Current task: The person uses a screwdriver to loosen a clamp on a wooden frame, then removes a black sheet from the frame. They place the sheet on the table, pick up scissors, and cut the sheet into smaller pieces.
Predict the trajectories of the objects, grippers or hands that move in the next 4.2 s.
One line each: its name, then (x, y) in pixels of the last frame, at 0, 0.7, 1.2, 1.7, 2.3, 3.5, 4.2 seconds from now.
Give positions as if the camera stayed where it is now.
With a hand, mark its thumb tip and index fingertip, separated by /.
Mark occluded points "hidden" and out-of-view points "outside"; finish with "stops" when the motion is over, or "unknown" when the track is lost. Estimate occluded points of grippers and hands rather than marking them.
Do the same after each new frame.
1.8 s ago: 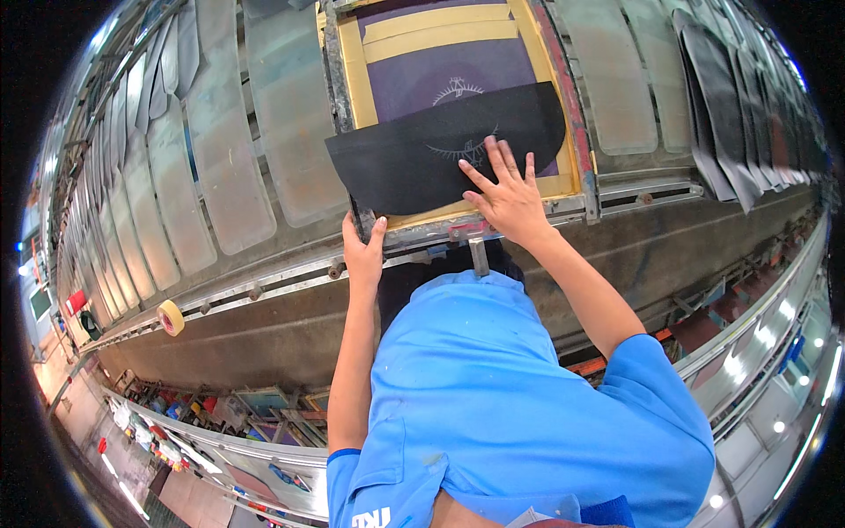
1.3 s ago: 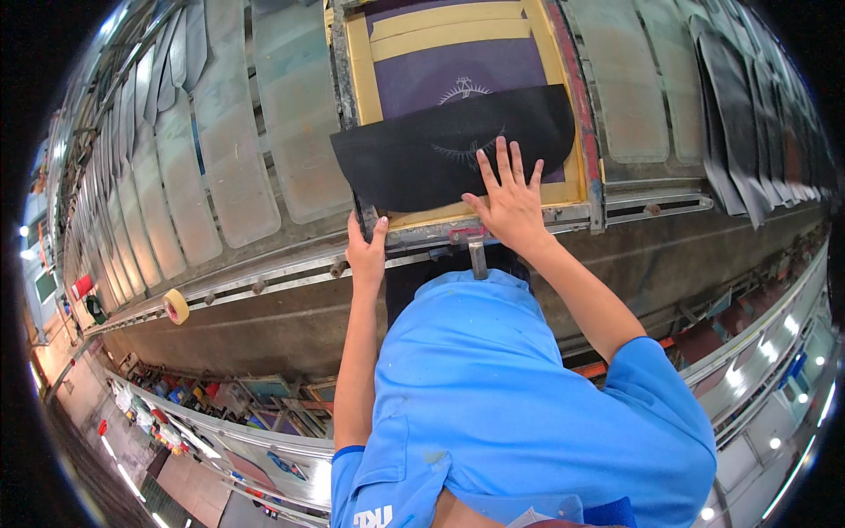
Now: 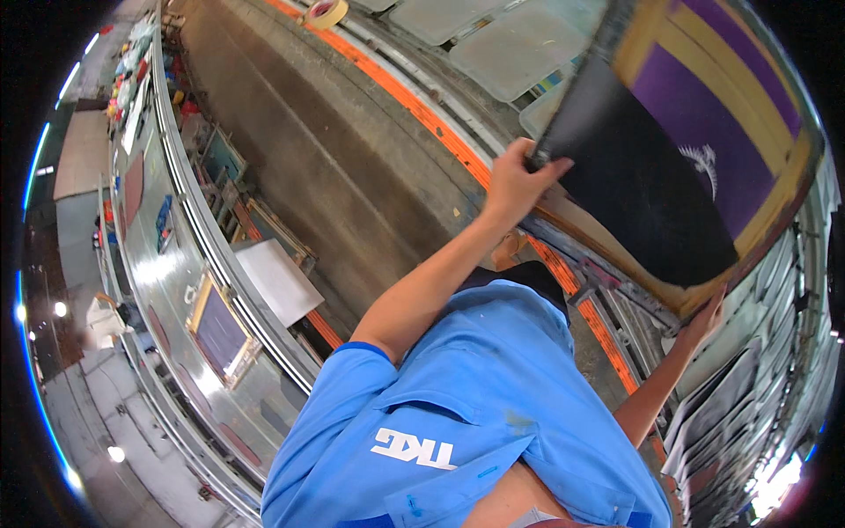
purple printing screen frame with bird logo: (687, 152) (402, 266) (452, 306) (524, 300) (569, 303) (611, 240) hidden
black sheet with bird logo: (634, 182) (411, 290) (443, 322) (513, 323) (552, 316) (483, 334) (495, 373)
left hand: (566, 164)/(547, 159) (383, 332)/(389, 343) (401, 338)/(393, 345) (472, 319)/(460, 316) (522, 312)/(510, 310) (471, 352)/(469, 347) (477, 373)/(478, 369)
right hand: (720, 287)/(714, 281) (441, 260)/(457, 246) (511, 327)/(529, 319) (553, 369)/(564, 368) (546, 359)/(535, 361) (606, 264)/(599, 261) (522, 364)/(516, 370)

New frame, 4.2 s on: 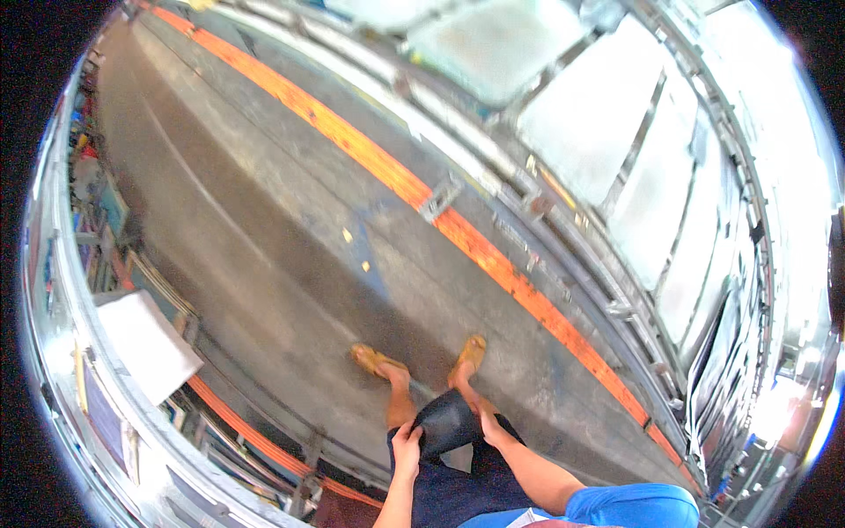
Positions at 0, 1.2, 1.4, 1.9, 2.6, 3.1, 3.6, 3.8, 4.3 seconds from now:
black sheet with bird logo: (446, 421) (542, 76) stops
plain black trapezoid sheet: (196, 522) (196, 522) (196, 522) (196, 522) (196, 522) (196, 522) (196, 520) (193, 523) outside
left hand: (420, 427)/(420, 420) (312, 415)/(302, 412) (365, 434)/(364, 431) (291, 457)/(287, 453) (275, 498)/(275, 499) outside (222, 519)/(231, 522) (211, 513)/(213, 502) outside
right hand: (475, 400)/(469, 409) (549, 44)/(547, 31) outside (240, 358)/(234, 358) (173, 441)/(177, 440) (165, 468)/(159, 457) (177, 481)/(173, 474) (178, 491)/(175, 484) outside/(167, 522)

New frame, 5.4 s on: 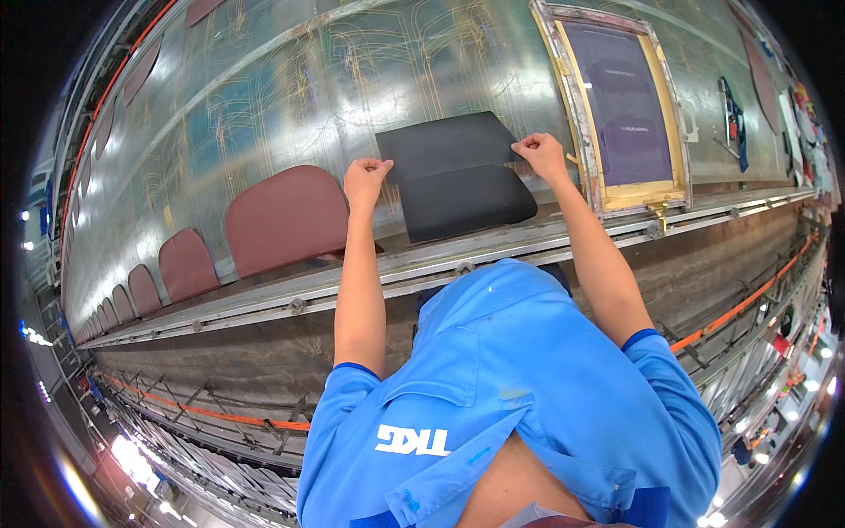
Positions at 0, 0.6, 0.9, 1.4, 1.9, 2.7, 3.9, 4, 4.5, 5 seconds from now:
left hand: (390, 163)/(379, 168) (392, 162)/(373, 161) (439, 166)/(429, 139) (441, 164)/(432, 134) (467, 151)/(461, 117) (505, 132)/(491, 111) (662, 253)/(658, 251) (684, 256)/(680, 253) (700, 248)/(695, 244) (718, 278)/(714, 270)
right hand: (512, 148)/(522, 148) (515, 145)/(526, 142) (455, 162)/(447, 138) (469, 148)/(478, 114) (560, 257)/(567, 245) (525, 343)/(515, 343) (661, 332)/(657, 329) (683, 338)/(681, 335) (713, 383)/(712, 380) (704, 396)/(701, 391)

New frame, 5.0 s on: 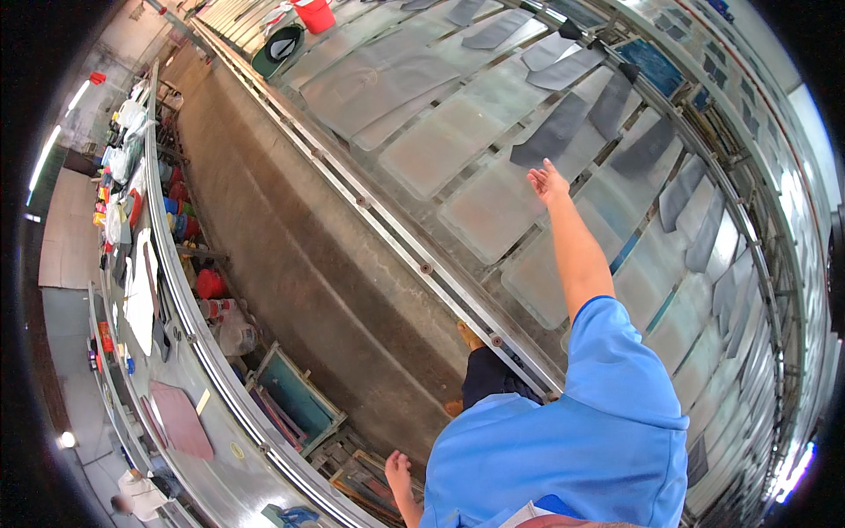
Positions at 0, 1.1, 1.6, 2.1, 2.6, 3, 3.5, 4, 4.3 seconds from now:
black strip printed OSPREY: (551, 131) outside outside outside outside outside outside outside outside
left hand: (403, 456)/(400, 453) outside outside outside outside outside outside outside outside
right hand: (543, 160)/(539, 169) (439, 525)/(446, 523) outside outside outside outside outside outside outside

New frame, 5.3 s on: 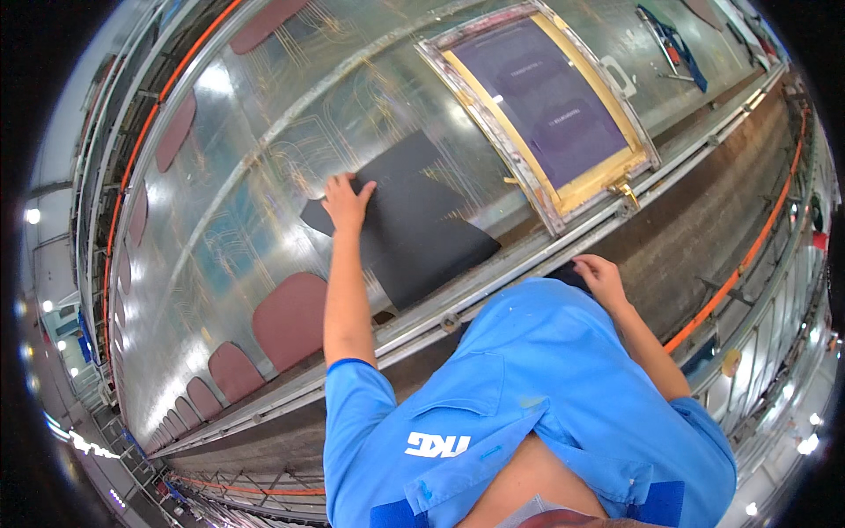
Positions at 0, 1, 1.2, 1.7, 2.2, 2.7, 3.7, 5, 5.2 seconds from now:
black strip printed OSPREY: (376, 177) (373, 172) (375, 172) (380, 177) (673, 250) (729, 212) (781, 148) (786, 119) (786, 123)
left hand: (371, 183)/(347, 174) (354, 180)/(346, 177) (350, 182)/(345, 179) (371, 151)/(368, 142) (688, 244)/(688, 235) (746, 207)/(744, 202) (791, 145)/(789, 147) (784, 111)/(780, 112) (784, 115)/(780, 116)
right hand: (578, 265)/(573, 260) (590, 298)/(591, 296) (588, 285)/(587, 282) (595, 309)/(596, 301) (663, 275)/(662, 266) (738, 209)/(729, 205) (780, 173)/(776, 173) (791, 122)/(788, 120) (790, 122)/(787, 121)

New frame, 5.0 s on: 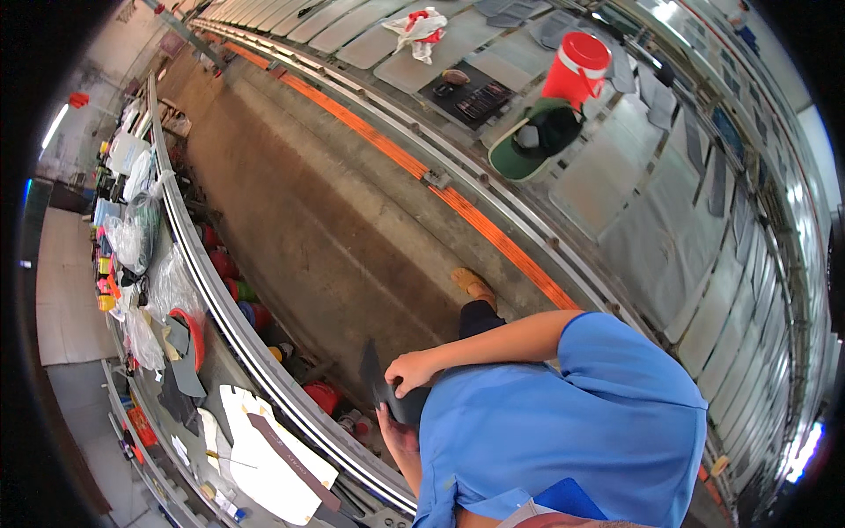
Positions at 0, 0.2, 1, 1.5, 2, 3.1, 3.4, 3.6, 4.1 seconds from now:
black strip printed OSPREY: (393, 392) (410, 393) (523, 496) outside outside outside outside outside outside
black-handled scissors: outside outside outside (405, 526) outside outside outside outside outside
left hand: (381, 404)/(385, 394) (394, 406)/(397, 396) (525, 504)/(525, 504) outside (450, 527)/(450, 523) outside outside outside outside/(448, 525)
right hand: (399, 399)/(393, 387) (402, 399)/(397, 389) (415, 508)/(414, 506) (412, 505)/(404, 505) (438, 524)/(441, 518) outside/(449, 521) outside/(452, 520) outside/(454, 522) outside/(459, 522)

